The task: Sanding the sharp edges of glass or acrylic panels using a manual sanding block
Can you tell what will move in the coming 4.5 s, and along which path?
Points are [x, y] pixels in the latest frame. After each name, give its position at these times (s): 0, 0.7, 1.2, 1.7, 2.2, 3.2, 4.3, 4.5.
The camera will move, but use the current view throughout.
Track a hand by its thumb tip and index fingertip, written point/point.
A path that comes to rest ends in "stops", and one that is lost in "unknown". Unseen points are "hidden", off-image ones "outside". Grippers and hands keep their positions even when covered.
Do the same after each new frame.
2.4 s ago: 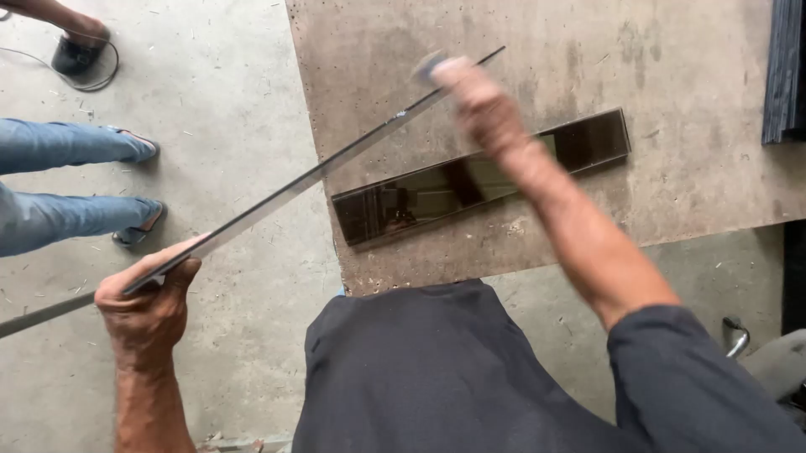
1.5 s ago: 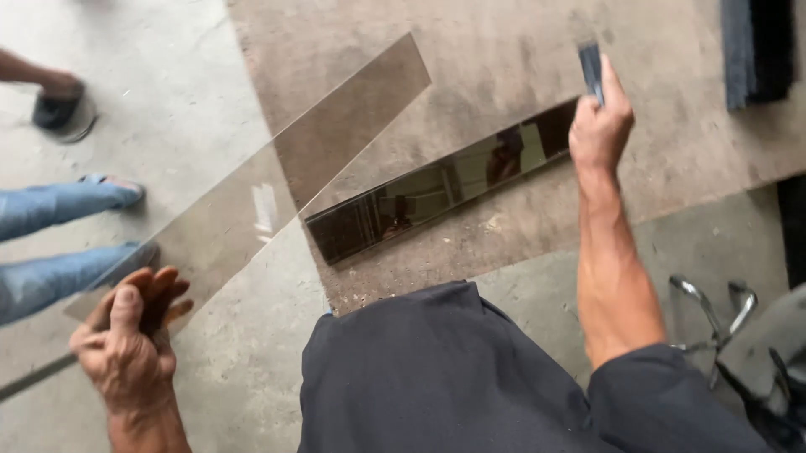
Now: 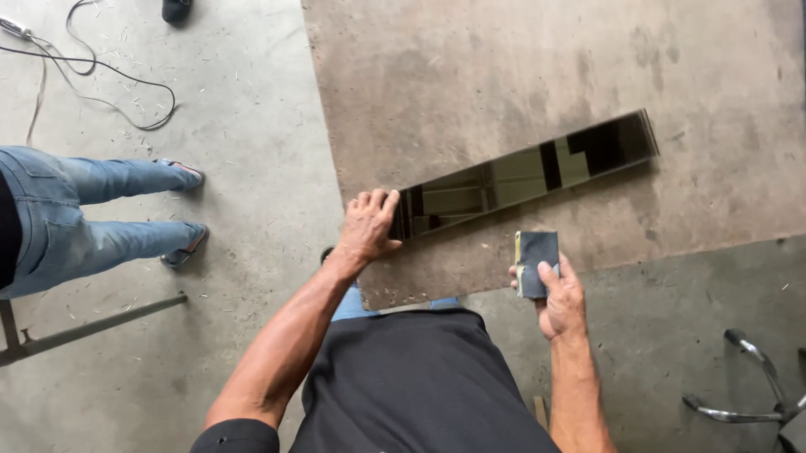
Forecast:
dark gray sanding block: [538, 263] [359, 230] [358, 188] [377, 110] [377, 95] outside outside outside
left hand: [395, 247]/[394, 194] [220, 134]/[222, 134] outside/[247, 5] outside outside outside outside outside
right hand: [539, 265]/[543, 247] [364, 230]/[372, 216] [360, 185]/[369, 173] [380, 105]/[390, 97] [383, 90]/[388, 90] outside outside outside

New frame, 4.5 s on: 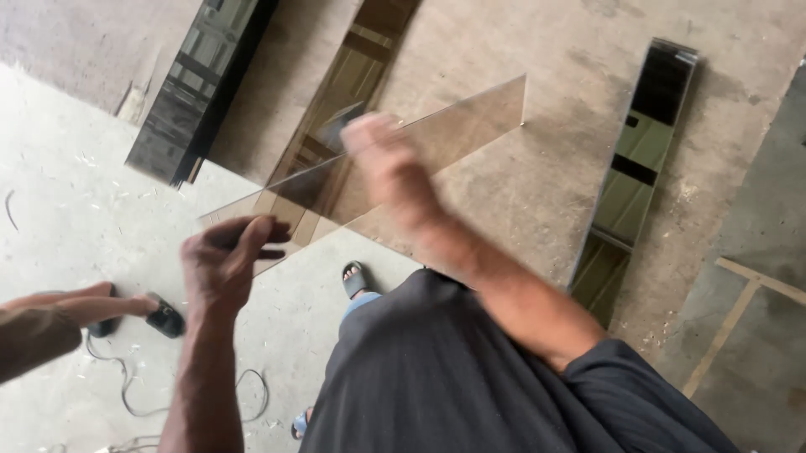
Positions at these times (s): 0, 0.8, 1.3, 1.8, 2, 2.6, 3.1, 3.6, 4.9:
dark gray sanding block: [341, 127] [376, 133] [225, 209] [449, 128] [422, 145] [518, 117] [420, 143] [214, 202] [533, 189]
long tinted glass strip: [375, 167] [406, 162] [421, 172] [401, 178] [391, 183] [379, 183] [398, 177] [421, 169] [374, 60]
left hand: [271, 216]/[278, 218] [266, 218]/[268, 208] [249, 220]/[241, 234] [266, 225]/[264, 207] [268, 226]/[264, 207] [274, 222]/[271, 203] [264, 214]/[270, 207] [250, 218]/[248, 219] outside
right hand: [369, 143]/[346, 130] [397, 164]/[375, 133] [264, 245]/[224, 214] [479, 157]/[448, 130] [450, 177]/[432, 151] [543, 133]/[526, 116] [454, 171]/[428, 139] [273, 232]/[217, 204] [544, 198]/[540, 192]

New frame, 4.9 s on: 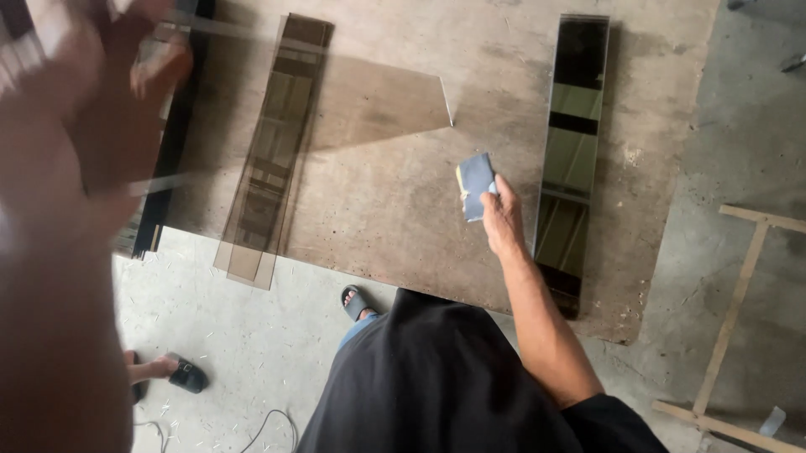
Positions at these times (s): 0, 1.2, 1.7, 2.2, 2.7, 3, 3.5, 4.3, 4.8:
dark gray sanding block: [476, 186] [435, 108] [383, 73] [155, 141] [145, 160] [100, 194] [59, 227] [211, 187] [393, 106]
long tinted glass strip: [290, 101] [212, 135] [163, 163] [161, 165] [156, 204] [171, 204] [187, 195] [174, 206] [204, 210]
left hand: [102, 45]/outside [30, 154]/[47, 140] [57, 216]/[58, 209] [70, 219]/[69, 215] [85, 241]/[90, 234] [99, 241]/[103, 235] [114, 243]/[98, 235] [111, 261]/[101, 247] [121, 274]/[107, 262]
right hand: [487, 193]/[485, 187] [446, 124]/[445, 101] [396, 100]/[391, 68] [198, 172]/[161, 144] [190, 178]/[139, 159] [153, 208]/[101, 192] [120, 239]/[64, 223] [269, 212]/[218, 187] [419, 123]/[397, 102]

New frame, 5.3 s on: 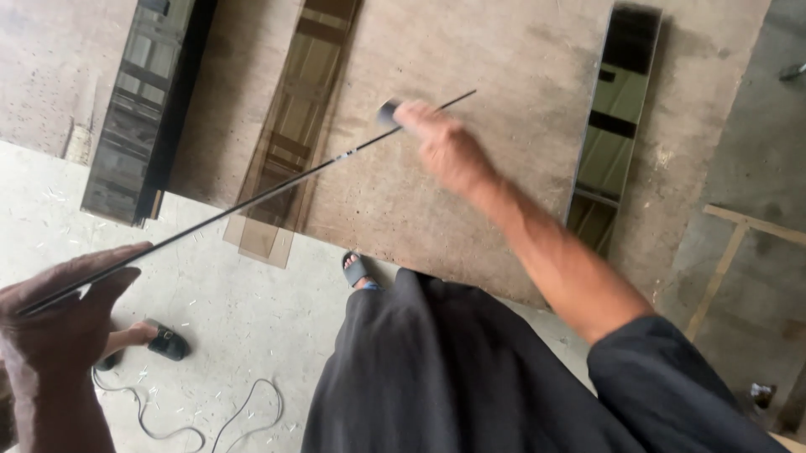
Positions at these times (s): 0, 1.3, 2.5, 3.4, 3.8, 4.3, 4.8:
dark gray sanding block: [390, 115] [618, 308] [621, 297] [669, 250] [486, 184] [402, 200] [442, 185]
long tinted glass strip: [271, 193] [496, 102] [596, 147] stops
long tinted glass strip: [297, 123] [297, 123] [297, 123] [297, 123] [297, 123] [268, 108] [245, 99]
left hand: [165, 294]/[146, 271] [419, 153]/[423, 145] [523, 283]/[514, 287] [313, 236]/[313, 243] [265, 236]/[275, 244] [231, 237]/[246, 243] [184, 215]/[199, 206]
right hand: [417, 125]/[399, 108] [620, 326]/[636, 301] [621, 313]/[639, 294] [676, 263]/[680, 244] [492, 189]/[496, 176] [405, 196]/[407, 187] [447, 183]/[453, 175]

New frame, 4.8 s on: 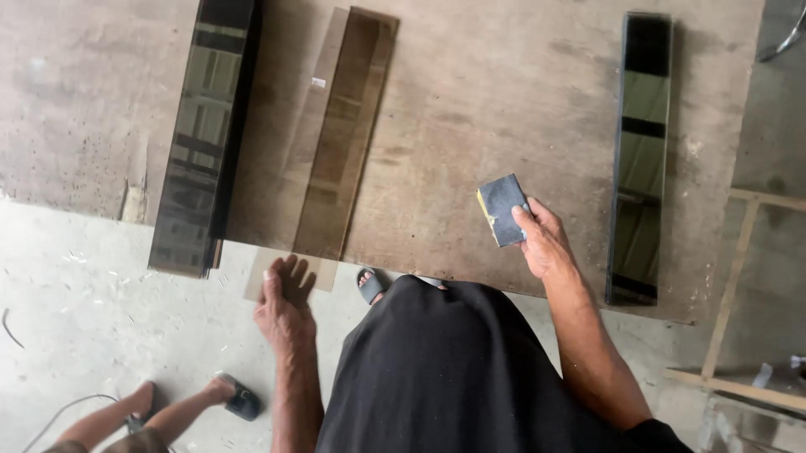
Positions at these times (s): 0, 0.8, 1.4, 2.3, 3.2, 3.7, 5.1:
dark gray sanding block: [505, 210] [432, 107] [468, 78] [320, 139] [187, 227] [464, 114] [342, 190]
long tinted glass strip: [315, 154] [367, 182] [357, 178] [360, 173] [374, 170] [367, 176] [377, 182]
left hand: [270, 272]/[280, 261] [259, 237]/[272, 238] [252, 232]/[258, 235] [259, 223]/[261, 217] [232, 226]/[228, 240] [256, 234]/[245, 218] [278, 238]/[269, 223]
right hand: [511, 208]/[513, 199] [458, 101]/[409, 103] [488, 105]/[480, 73] [359, 174]/[323, 137] [277, 233]/[200, 226] [497, 138]/[471, 110] [388, 217]/[358, 191]

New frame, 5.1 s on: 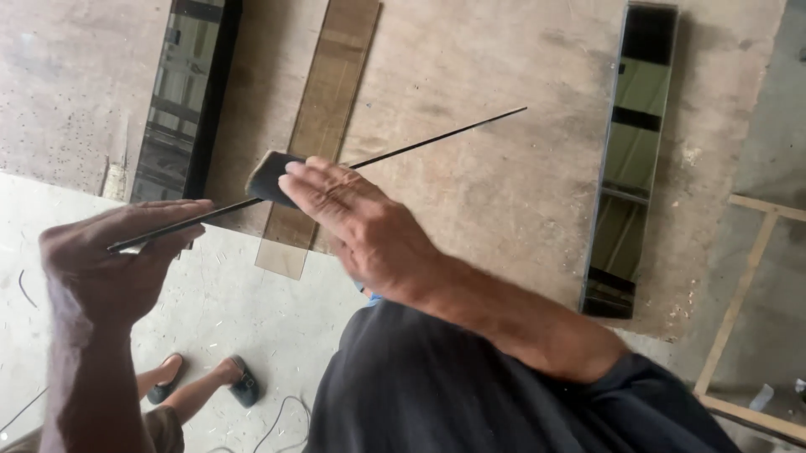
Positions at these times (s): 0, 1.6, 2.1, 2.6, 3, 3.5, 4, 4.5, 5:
dark gray sanding block: [277, 179] [525, 149] [516, 202] [505, 154] [387, 36] [419, 43] [270, 59] outside [146, 151]
long tinted glass strip: [334, 172] [330, 103] [326, 59] [320, 4] [241, 111] [225, 133] [231, 141] [215, 149] [199, 173]
left hand: [206, 223]/[194, 207] [136, 94]/[147, 33] unknown
right hand: [330, 210]/[291, 181] [537, 164]/[539, 138] [525, 200]/[527, 190] [517, 156]/[512, 148] [402, 45]/[377, 28] [432, 81]/[428, 40] [321, 115]/[274, 63] [75, 194]/outside [215, 179]/[161, 148]

